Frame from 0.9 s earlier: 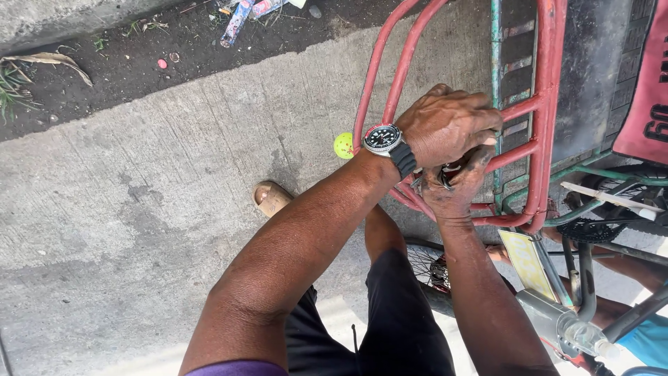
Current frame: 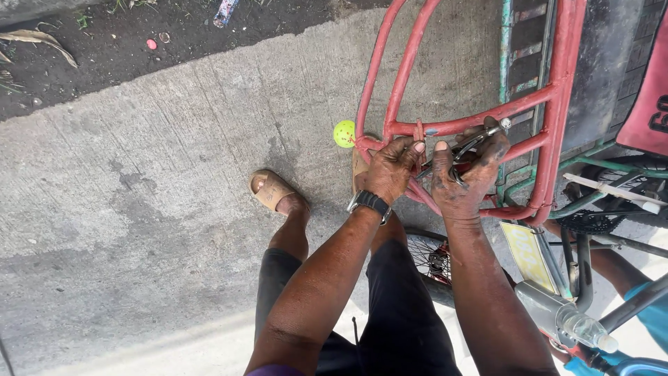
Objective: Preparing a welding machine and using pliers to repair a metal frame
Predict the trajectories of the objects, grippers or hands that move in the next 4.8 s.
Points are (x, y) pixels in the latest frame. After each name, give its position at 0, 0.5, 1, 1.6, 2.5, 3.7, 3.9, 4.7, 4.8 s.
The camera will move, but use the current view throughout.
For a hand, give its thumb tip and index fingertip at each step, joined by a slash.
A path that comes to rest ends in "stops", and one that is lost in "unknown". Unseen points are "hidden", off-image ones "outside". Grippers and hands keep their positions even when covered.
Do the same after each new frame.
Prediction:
metal locking pliers: (467, 148) (468, 149) (472, 151) (481, 147) (472, 156) (464, 168) (467, 169) (454, 174) (456, 174)
left hand: (424, 146)/(423, 147) (426, 149)/(427, 150) (431, 153)/(431, 156) (428, 153)/(430, 158) (507, 123)/(518, 117) (509, 138)/(507, 128) (515, 137)/(511, 122) (509, 144)/(490, 137) (504, 139)/(503, 130)
right hand: (444, 140)/(489, 119) (446, 150)/(517, 118) (463, 143)/(522, 107) (466, 138)/(516, 109) (464, 150)/(541, 123) (458, 155)/(549, 137) (465, 154)/(550, 161) (446, 145)/(538, 141) (450, 143)/(538, 138)

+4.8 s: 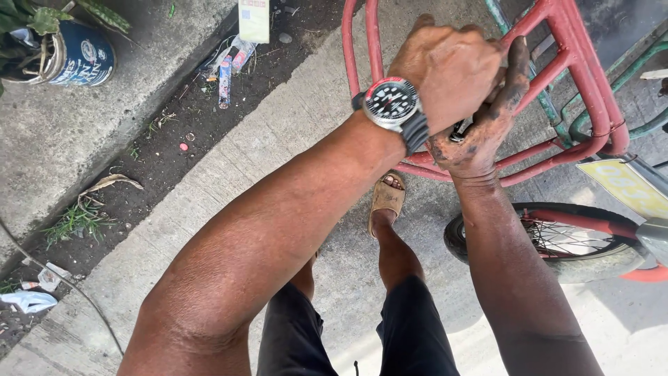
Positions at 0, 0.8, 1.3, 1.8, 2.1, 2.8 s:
metal locking pliers: (461, 127) (454, 140) (470, 139) (488, 137) stops
left hand: (491, 66)/(485, 56) (489, 78)/(494, 53) (507, 82)/(517, 48) (426, 113)/(426, 82) (423, 129)/(425, 120) (381, 159)/(382, 140)
right hand: (429, 100)/(523, 46) (423, 99)/(517, 71) (465, 86)/(490, 66) (489, 154)/(555, 97) (474, 192)/(475, 189) (469, 189)/(469, 186)

